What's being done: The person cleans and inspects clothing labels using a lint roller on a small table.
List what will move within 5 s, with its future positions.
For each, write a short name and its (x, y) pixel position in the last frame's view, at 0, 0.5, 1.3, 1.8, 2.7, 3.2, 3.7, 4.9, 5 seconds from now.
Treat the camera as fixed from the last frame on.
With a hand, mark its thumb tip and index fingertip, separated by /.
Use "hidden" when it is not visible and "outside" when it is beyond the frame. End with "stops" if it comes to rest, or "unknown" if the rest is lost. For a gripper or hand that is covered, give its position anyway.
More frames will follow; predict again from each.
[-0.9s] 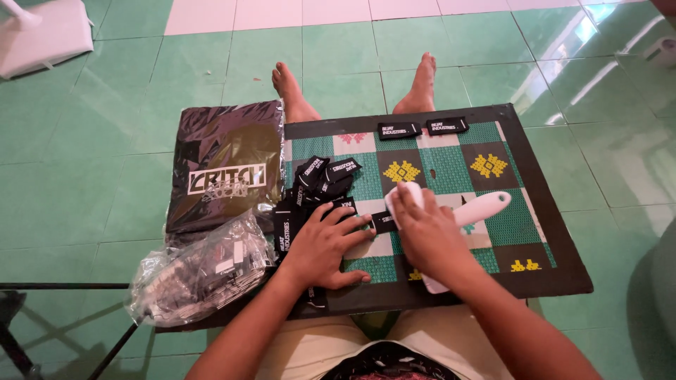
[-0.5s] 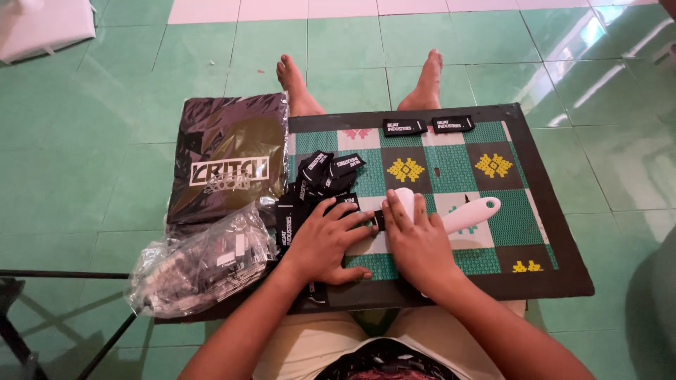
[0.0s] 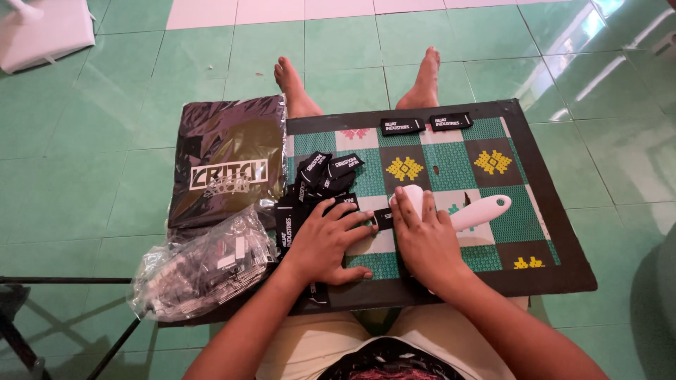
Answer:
white lint roller: (433, 234) (449, 232) (444, 230) (420, 233) (451, 230) (477, 224) (474, 220) (485, 223) (485, 223)
black clothing label with white text: (389, 217) (392, 217) (394, 217) (381, 219) (393, 216) (395, 216) (393, 216) (386, 224) (385, 231)
left hand: (377, 277)/(372, 232) (376, 277)/(373, 232) (375, 278)/(373, 232) (376, 278)/(373, 233) (376, 277)/(372, 233) (376, 278)/(371, 234) (375, 278)/(371, 233) (371, 237)/(368, 208) (372, 223)/(367, 200)
right hand: (407, 228)/(393, 200) (424, 227)/(411, 197) (416, 227)/(407, 195) (394, 229)/(380, 198) (429, 226)/(412, 196) (452, 220)/(443, 186) (444, 214)/(441, 193) (405, 207)/(393, 210) (401, 211)/(391, 215)

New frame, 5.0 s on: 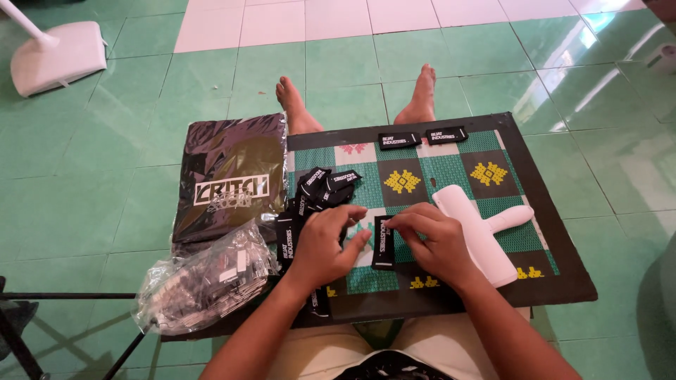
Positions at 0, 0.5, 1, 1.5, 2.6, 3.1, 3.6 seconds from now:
black clothing label with white text: (383, 242) (382, 245) (375, 224) stops
left hand: (370, 234)/(366, 212) (381, 222)/(383, 210) (365, 204)/(366, 192) (356, 203)/(353, 196) (359, 213)/(361, 200) (358, 210)/(364, 218) (359, 210)/(362, 212)
right hand: (398, 222)/(388, 226) (394, 227)/(384, 228) (384, 245)/(385, 234) (390, 239)/(407, 223) (399, 235)/(401, 219) (405, 234)/(405, 222) (404, 235)/(402, 225)

